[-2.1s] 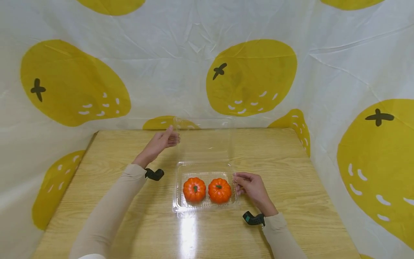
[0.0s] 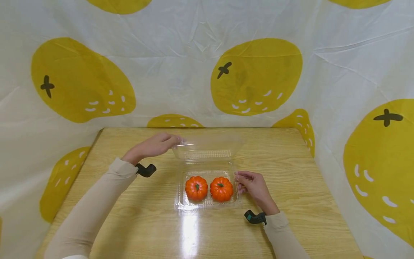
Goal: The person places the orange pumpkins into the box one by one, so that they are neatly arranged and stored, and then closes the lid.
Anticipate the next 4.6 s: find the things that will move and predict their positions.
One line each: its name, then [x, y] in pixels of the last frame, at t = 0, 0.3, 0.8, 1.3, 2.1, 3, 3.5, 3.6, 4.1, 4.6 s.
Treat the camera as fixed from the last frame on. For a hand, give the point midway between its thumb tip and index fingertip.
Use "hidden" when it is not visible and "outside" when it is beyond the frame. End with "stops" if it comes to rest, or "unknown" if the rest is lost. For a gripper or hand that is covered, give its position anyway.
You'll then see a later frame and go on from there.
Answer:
clear plastic clamshell box: [208, 172] [208, 174] [208, 176] [208, 180] stops
left hand: [186, 140] [187, 143] [189, 148] [189, 155] [187, 171] [187, 185] [187, 190] [187, 191] [188, 191] [182, 184]
right hand: [240, 176] [240, 176] [240, 176] [240, 176] [244, 174] [247, 181] [245, 187] [244, 189] [241, 204] [239, 204]

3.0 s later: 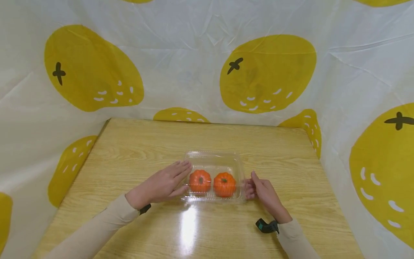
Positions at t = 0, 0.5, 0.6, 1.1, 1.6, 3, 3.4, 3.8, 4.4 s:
left hand: [193, 179] [193, 184] [193, 184] [194, 184] [188, 178] [186, 197] stops
right hand: [252, 178] [250, 184] [249, 186] [245, 200] [243, 200] stops

